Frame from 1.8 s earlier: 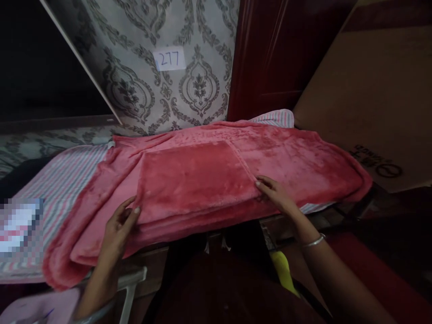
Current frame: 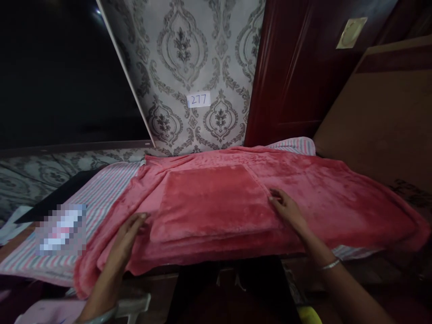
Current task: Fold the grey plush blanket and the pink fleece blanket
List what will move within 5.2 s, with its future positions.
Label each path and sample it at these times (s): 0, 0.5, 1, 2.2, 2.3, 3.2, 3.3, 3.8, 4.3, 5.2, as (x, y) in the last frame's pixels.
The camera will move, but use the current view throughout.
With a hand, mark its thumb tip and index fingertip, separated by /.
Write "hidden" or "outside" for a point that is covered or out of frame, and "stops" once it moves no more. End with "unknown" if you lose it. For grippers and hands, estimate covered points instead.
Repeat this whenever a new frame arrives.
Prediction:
left hand: (151, 216)/(152, 215) (204, 172)/(199, 167) (201, 176)/(196, 173) (189, 174)/(185, 175) (189, 173)/(184, 174) (211, 176)/(207, 172) (211, 175)/(207, 173) (211, 174)/(207, 173) (211, 174)/(207, 171) (220, 213)/(218, 198)
right hand: (268, 195)/(266, 189) (228, 166)/(230, 164) (229, 173)/(231, 172) (230, 172)/(231, 171) (231, 172)/(231, 171) (216, 174)/(217, 173) (216, 174)/(217, 173) (216, 173)/(217, 171) (216, 173)/(217, 172) (223, 205)/(218, 194)

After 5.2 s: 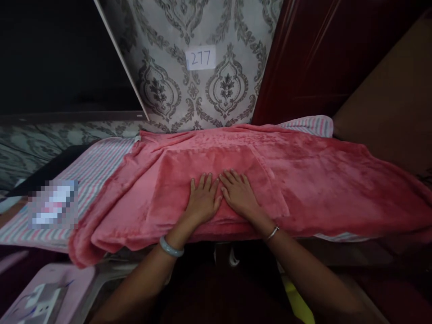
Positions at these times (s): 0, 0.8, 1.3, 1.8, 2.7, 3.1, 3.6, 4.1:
left hand: (220, 196)/(218, 181) (216, 193)/(218, 177) (216, 195)/(217, 179) (217, 197)/(217, 180) (172, 156)/(169, 157) (174, 154)/(169, 156) (237, 157)/(245, 152) (250, 169)/(263, 167)
right hand: (224, 188)/(219, 177) (239, 158)/(237, 148) (242, 147)/(243, 144) (246, 149)/(247, 149) (245, 150)/(246, 149) (270, 152)/(265, 154) (269, 170)/(262, 169) (268, 169)/(262, 169)

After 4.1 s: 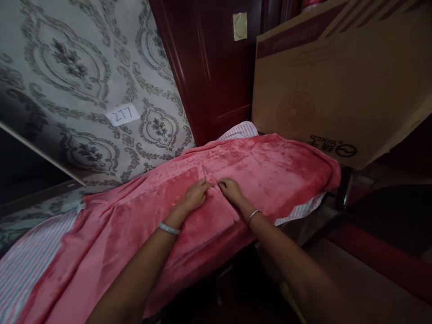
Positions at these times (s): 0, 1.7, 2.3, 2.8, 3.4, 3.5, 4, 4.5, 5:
left hand: (202, 193)/(213, 186) (201, 192)/(202, 173) (214, 194)/(216, 186) (135, 200)/(131, 198) (143, 206)/(139, 204) (143, 207)/(139, 204) (144, 208)/(138, 201) (171, 249)/(166, 226) (167, 250)/(164, 230)
right hand: (220, 185)/(216, 186) (205, 185)/(200, 187) (214, 190)/(206, 181) (183, 174)/(186, 172) (188, 180)/(192, 181) (188, 180)/(192, 181) (186, 189)/(186, 185) (189, 234)/(183, 217) (189, 233)/(184, 216)

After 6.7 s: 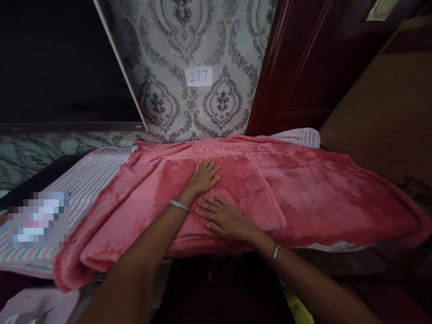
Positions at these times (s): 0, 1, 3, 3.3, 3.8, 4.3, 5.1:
left hand: (219, 176)/(220, 165) (231, 206)/(236, 187) (206, 193)/(209, 178) (206, 213)/(210, 191) (193, 259)/(206, 235) (192, 198)/(189, 182) (158, 238)/(168, 223)
right hand: (204, 227)/(195, 212) (220, 155)/(213, 161) (195, 151)/(186, 159) (194, 160)/(187, 168) (190, 156)/(184, 163) (175, 162)/(171, 168) (217, 213)/(210, 209)

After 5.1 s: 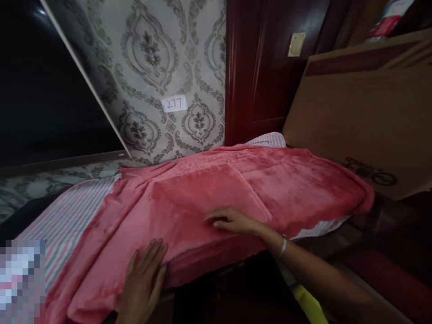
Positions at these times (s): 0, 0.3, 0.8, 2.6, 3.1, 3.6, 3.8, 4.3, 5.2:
folded pink fleece blanket: (201, 207) (201, 207) (204, 206) (206, 175) (210, 201) (210, 201) (208, 201) (206, 204) (206, 204)
left hand: (158, 266)/(166, 246) (184, 245)/(185, 225) (213, 244)/(210, 216) (148, 151)/(143, 148) (143, 237)/(150, 234) (163, 202)/(157, 192) (160, 206)/(152, 193) (217, 239)/(218, 216) (218, 246)/(222, 221)
right hand: (212, 223)/(205, 221) (264, 197)/(260, 190) (256, 197)/(252, 189) (248, 169)/(239, 166) (252, 190)/(248, 185) unknown

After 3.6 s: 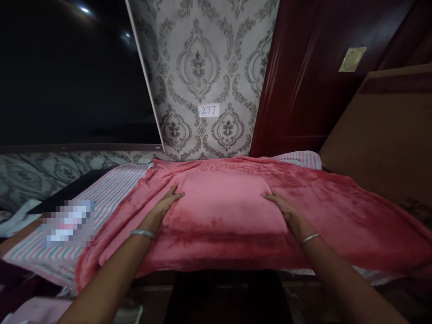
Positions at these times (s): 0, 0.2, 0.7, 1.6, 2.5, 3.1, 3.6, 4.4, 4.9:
left hand: (184, 193)/(180, 184) (181, 196)/(176, 184) (225, 241)/(230, 219) (225, 249)/(233, 226) (196, 240)/(200, 218) (194, 237)/(199, 216) (207, 220)/(211, 207) (248, 179)/(252, 176) (245, 176)/(246, 171)

